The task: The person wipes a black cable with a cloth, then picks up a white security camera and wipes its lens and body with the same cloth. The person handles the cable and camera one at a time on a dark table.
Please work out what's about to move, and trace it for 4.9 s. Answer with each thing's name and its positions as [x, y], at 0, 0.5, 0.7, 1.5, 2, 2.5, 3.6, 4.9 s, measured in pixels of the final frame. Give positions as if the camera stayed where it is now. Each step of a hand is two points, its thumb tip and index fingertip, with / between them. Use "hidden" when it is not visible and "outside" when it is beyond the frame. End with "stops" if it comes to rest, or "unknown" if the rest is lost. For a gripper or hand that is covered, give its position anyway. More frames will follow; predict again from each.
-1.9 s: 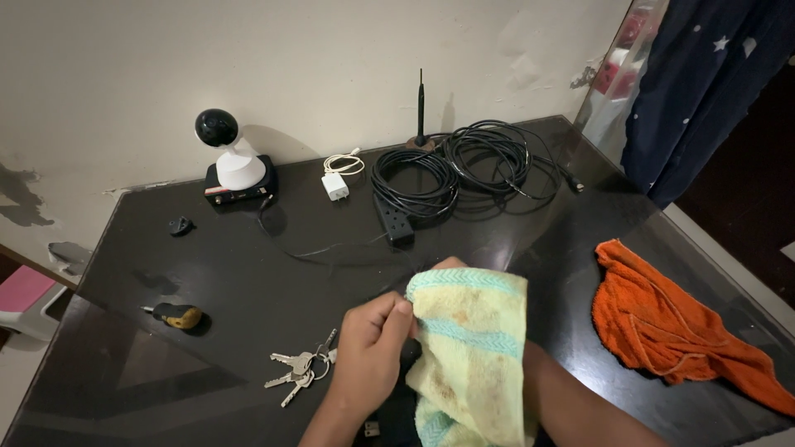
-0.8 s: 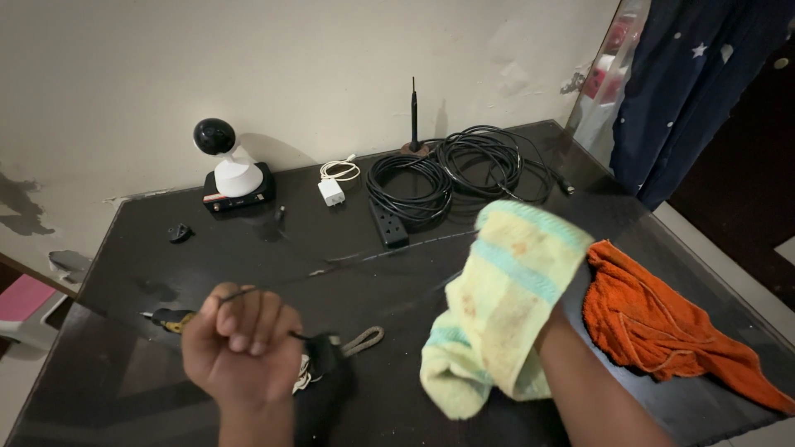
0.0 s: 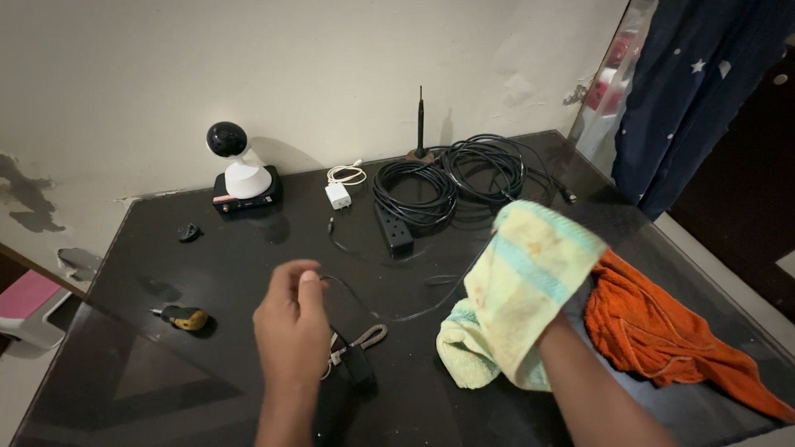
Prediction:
yellow cloth with teal stripes: [519, 292] [478, 332] [475, 333] [476, 326] [472, 339] [485, 327] [481, 327] [472, 319]
black power adapter with thin cable: [366, 317] [424, 295] [419, 302] [397, 280] [417, 289] [366, 302] [320, 302] [304, 287]
left hand: [311, 276]/[324, 273] [438, 320]/[419, 300] [414, 309]/[404, 309] [398, 312]/[392, 284] [420, 310]/[412, 285] [351, 304]/[352, 310] [305, 303]/[311, 302] [378, 300]/[365, 272]
right hand: [444, 290]/[454, 267] [440, 297]/[451, 272] [444, 295]/[451, 274] [453, 286]/[459, 268] [448, 297]/[455, 278] [444, 294]/[457, 269] [453, 291]/[463, 270] [462, 285]/[473, 261]

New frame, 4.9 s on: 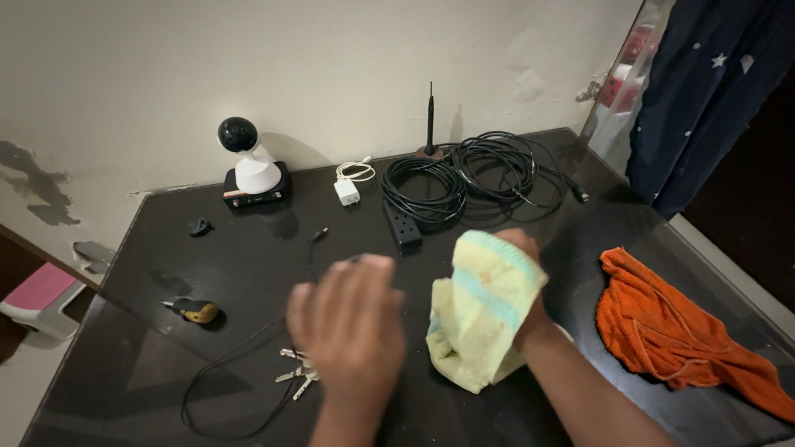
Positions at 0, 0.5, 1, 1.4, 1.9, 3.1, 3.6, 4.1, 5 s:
yellow cloth with teal stripes: [482, 310] [480, 323] [504, 292] [466, 328] [491, 309] [491, 313] [482, 332] [482, 325] [501, 314]
black power adapter with thin cable: [317, 276] [267, 337] [272, 333] [290, 323] [323, 281] [279, 292] [259, 345] [248, 353] [256, 348]
left hand: [389, 288]/[377, 260] [398, 294]/[400, 286] [396, 291]/[392, 285] [426, 304]/[420, 300] [312, 292]/[310, 285] [379, 288]/[359, 263] [390, 303]/[396, 302] [343, 289]/[320, 262] [380, 287]/[377, 286]
right hand: [472, 277]/[484, 253] [461, 288]/[464, 261] [454, 283]/[459, 255] [434, 304]/[431, 279] [476, 260]/[476, 244] [449, 287]/[455, 264] [438, 301]/[440, 280] [456, 283]/[457, 260] [468, 269]/[462, 239]

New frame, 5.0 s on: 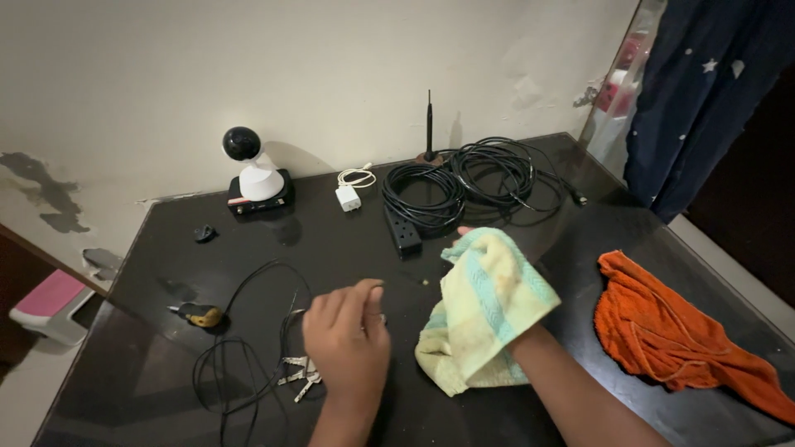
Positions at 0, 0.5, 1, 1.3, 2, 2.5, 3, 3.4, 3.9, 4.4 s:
yellow cloth with teal stripes: [487, 308] [466, 321] [489, 298] [481, 310] [382, 343] stops
black power adapter with thin cable: [255, 348] [244, 362] [236, 373] [230, 382] [245, 382] [431, 296] [388, 344] [386, 362] [350, 369] [355, 349]
left hand: [375, 287]/[372, 285] [395, 293]/[393, 290] [296, 279]/[295, 262] [283, 287]/[284, 275] [321, 292]/[322, 274] [391, 312]/[403, 306] [384, 298]/[410, 281] [374, 338]/[400, 335] [301, 357]/[326, 350] [338, 306]/[361, 268]
right hand: [462, 269]/[456, 239] [450, 297]/[442, 275] [490, 253]/[494, 238] [502, 259]/[503, 241] [353, 418]/[343, 372] [440, 319]/[446, 282] [439, 300]/[428, 279] [417, 291]/[418, 283] [427, 300]/[419, 287] [425, 337]/[417, 320]

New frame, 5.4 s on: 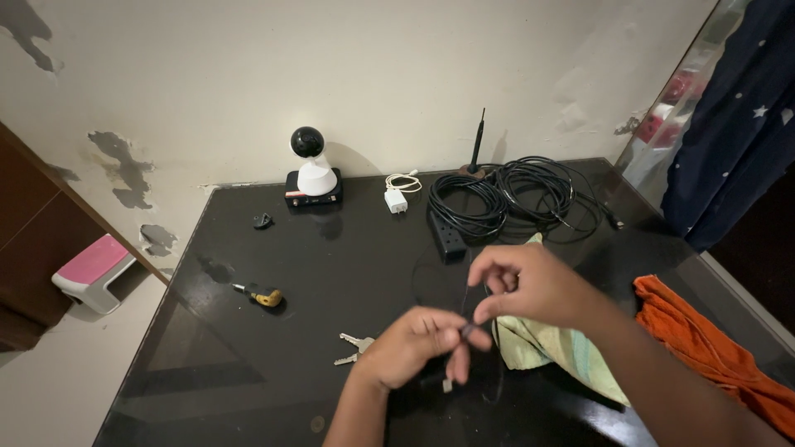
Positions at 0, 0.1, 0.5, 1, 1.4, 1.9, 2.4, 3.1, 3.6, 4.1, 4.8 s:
black power adapter with thin cable: [453, 354] [453, 357] [416, 354] [424, 332] [430, 337] [439, 351] [440, 364] [440, 353] [428, 355] [429, 338] [452, 357]
left hand: [459, 331]/[480, 342] [454, 338]/[468, 355] [385, 299]/[413, 287] [405, 285]/[424, 254] [423, 286]/[439, 259] [455, 312]/[481, 306] [449, 329]/[477, 338] [434, 305]/[453, 319] [417, 303]/[449, 285] [411, 282]/[432, 258] [464, 316]/[494, 316]
right hand: [478, 321]/[478, 288] [489, 313]/[482, 286] [489, 300]/[484, 294] [469, 353]/[462, 341] [497, 341]/[469, 334] [483, 323]/[468, 314] [538, 262]/[530, 247] [490, 306]/[477, 279] [478, 312]/[469, 304] [490, 373]/[466, 345] [486, 317]/[482, 305]

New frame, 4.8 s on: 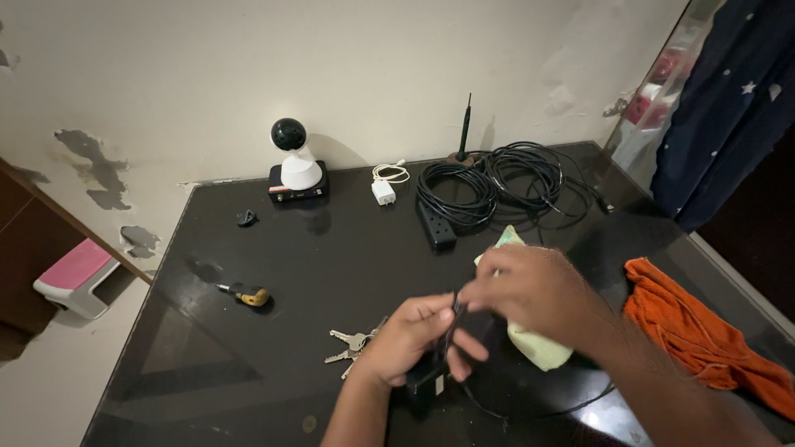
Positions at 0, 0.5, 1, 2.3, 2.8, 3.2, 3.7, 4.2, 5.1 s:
black power adapter with thin cable: [441, 348] [417, 344] [418, 322] [418, 329] [424, 323] [421, 325] [450, 342] [442, 346] [453, 336]
left hand: [452, 306]/[482, 304] [409, 292]/[445, 268] [404, 270]/[415, 247] [395, 282]/[427, 253] [406, 271]/[419, 247] [402, 271]/[419, 247] [457, 301]/[482, 288] [439, 299]/[468, 279] [460, 304]/[479, 286]
right hand: [474, 306]/[469, 294] [471, 285]/[456, 270] [481, 359]/[455, 337] [451, 316]/[436, 287] [481, 369]/[458, 348] [495, 351]/[473, 343] [471, 318]/[480, 313] [468, 274]/[445, 260] [472, 330]/[474, 324]

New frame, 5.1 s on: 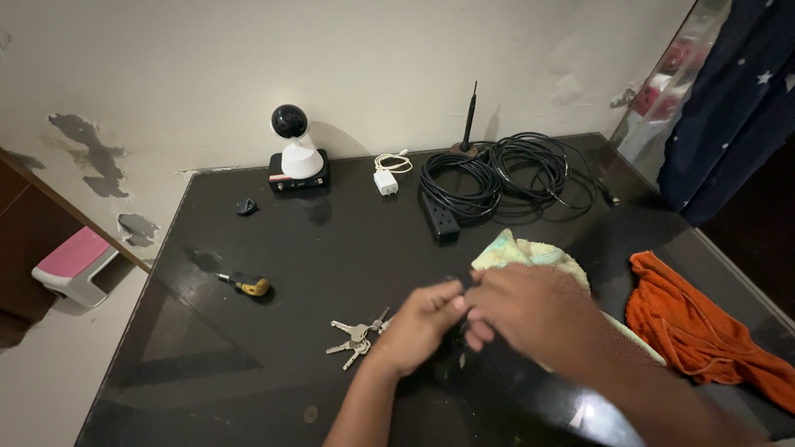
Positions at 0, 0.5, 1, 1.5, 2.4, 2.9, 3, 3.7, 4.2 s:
black power adapter with thin cable: [457, 329] [466, 323] [460, 320] [464, 323] [456, 314] [448, 299] [448, 299] [436, 314] [444, 315]
left hand: [464, 297]/[484, 279] [453, 286]/[477, 309] [442, 275]/[457, 300] [450, 282]/[449, 313] [435, 273]/[442, 300] [426, 266]/[434, 291] [425, 265]/[434, 290] [418, 263]/[425, 287] [418, 264]/[425, 290]
right hand: [477, 323]/[480, 317] [485, 269]/[469, 262] [472, 293]/[461, 285] [487, 269]/[480, 257] [471, 269]/[445, 280] [441, 324]/[462, 310] [444, 325]/[463, 300] [504, 322]/[515, 311] [463, 296]/[455, 287]

